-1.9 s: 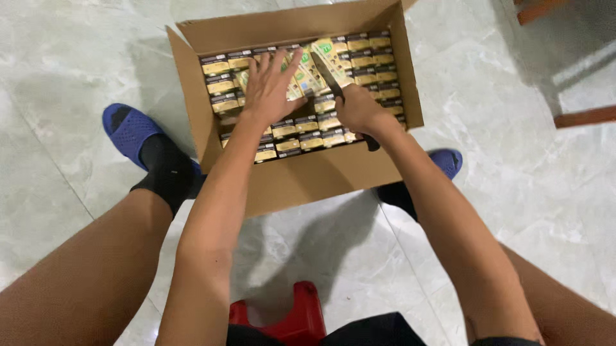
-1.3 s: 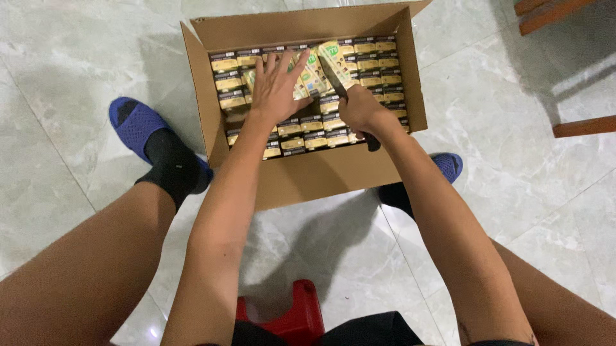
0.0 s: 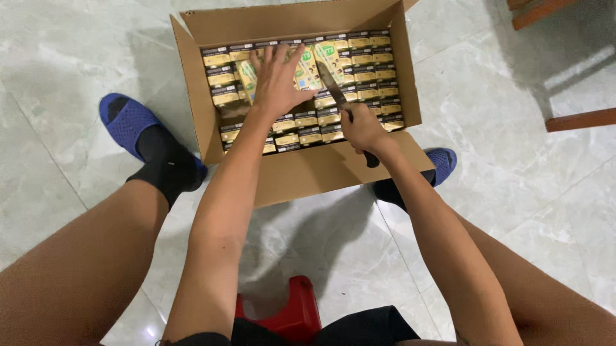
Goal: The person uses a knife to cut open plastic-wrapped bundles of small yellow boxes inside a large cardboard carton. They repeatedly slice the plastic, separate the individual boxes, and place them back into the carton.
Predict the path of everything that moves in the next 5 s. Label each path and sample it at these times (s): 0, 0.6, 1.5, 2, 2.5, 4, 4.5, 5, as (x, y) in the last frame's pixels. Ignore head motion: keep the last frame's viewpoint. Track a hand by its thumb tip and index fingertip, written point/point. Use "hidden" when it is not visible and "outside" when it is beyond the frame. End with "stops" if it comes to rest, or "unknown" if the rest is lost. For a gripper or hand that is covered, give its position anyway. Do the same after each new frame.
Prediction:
black-handled knife: (346, 111) (338, 115) (345, 90) (346, 86) (346, 85) (347, 80) (346, 83) (346, 77)
wrapped three-pack of yellow drink boxes: (279, 75) (277, 76) (272, 91) (286, 119) (282, 130) (285, 122) (296, 117) (312, 114)
single yellow drink box: (329, 63) (329, 63) (326, 84) (339, 106) (337, 127) (341, 120) (339, 106) (344, 92)
left hand: (316, 94)/(301, 45) (313, 96)/(299, 47) (296, 120)/(288, 58) (333, 106)/(305, 89) (317, 82)/(300, 118) (311, 69)/(300, 104) (310, 53)/(306, 92) (300, 57)/(313, 84)
right hand: (341, 113)/(341, 123) (335, 120)/(337, 132) (345, 72)/(346, 75) (354, 73)/(348, 107) (354, 93)/(340, 104) (333, 86)/(326, 99) (358, 67)/(325, 72) (362, 69)/(334, 73)

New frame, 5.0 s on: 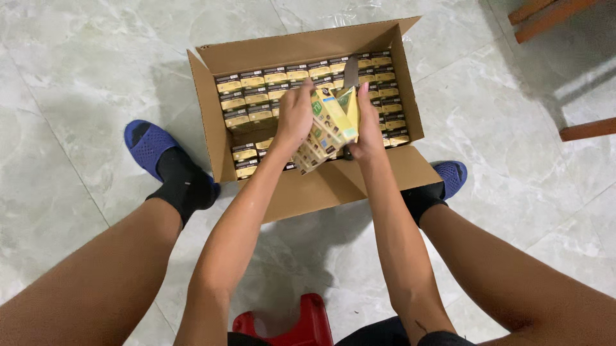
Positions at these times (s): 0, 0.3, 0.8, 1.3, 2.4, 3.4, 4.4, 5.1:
black-handled knife: (350, 96) (352, 104) (353, 82) (349, 78) (369, 108) stops
wrapped three-pack of yellow drink boxes: (320, 133) (308, 129) (285, 121) (279, 127) (301, 168) (299, 173) stops
single yellow drink box: (349, 111) (346, 104) (339, 98) (341, 90) (351, 125) (358, 121) (325, 139) (325, 135)
piece of clear plastic wrap: hidden hidden hidden hidden hidden (329, 121) (306, 124) (306, 113)
left hand: (306, 80)/(320, 104) (287, 79)/(297, 109) (269, 79)/(279, 114) (274, 90)/(277, 111) (324, 123)/(322, 129) (331, 124)/(321, 129) (291, 112)/(306, 121) (303, 118)/(299, 120)
right hand: (366, 88)/(340, 93) (364, 73)/(343, 86) (351, 63)/(347, 97) (349, 54)/(350, 89) (361, 106)/(358, 105) (342, 118)/(349, 114) (315, 139)/(317, 127) (314, 145)/(314, 138)

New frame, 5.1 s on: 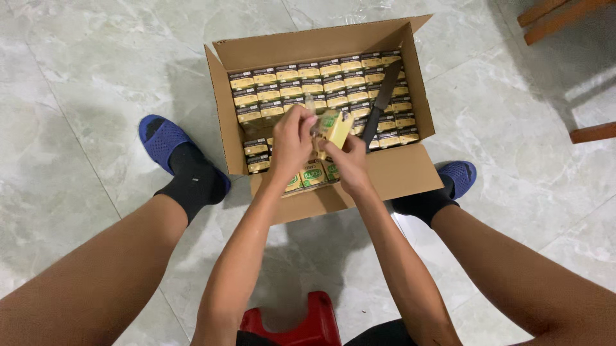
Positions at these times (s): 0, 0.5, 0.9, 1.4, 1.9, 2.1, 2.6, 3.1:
single yellow drink box: (334, 134) (339, 131) (337, 135) (340, 139) (344, 140) (336, 142) (345, 127) (360, 109)
piece of clear plastic wrap: (316, 111) (323, 108) (321, 107) (317, 100) (336, 99) (328, 98) (330, 104) (289, 90)
left hand: (313, 115)/(309, 117) (325, 119)/(324, 113) (324, 116)/(320, 119) (314, 106)/(313, 110) (332, 117)/(332, 115) (318, 111)/(319, 114) (320, 105)/(325, 109) (271, 93)/(272, 94)
right hand: (323, 143)/(322, 136) (337, 136)/(329, 129) (332, 132)/(335, 122) (338, 133)/(338, 121) (341, 130)/(342, 126) (332, 136)/(335, 127) (337, 125)/(342, 122) (379, 110)/(365, 109)

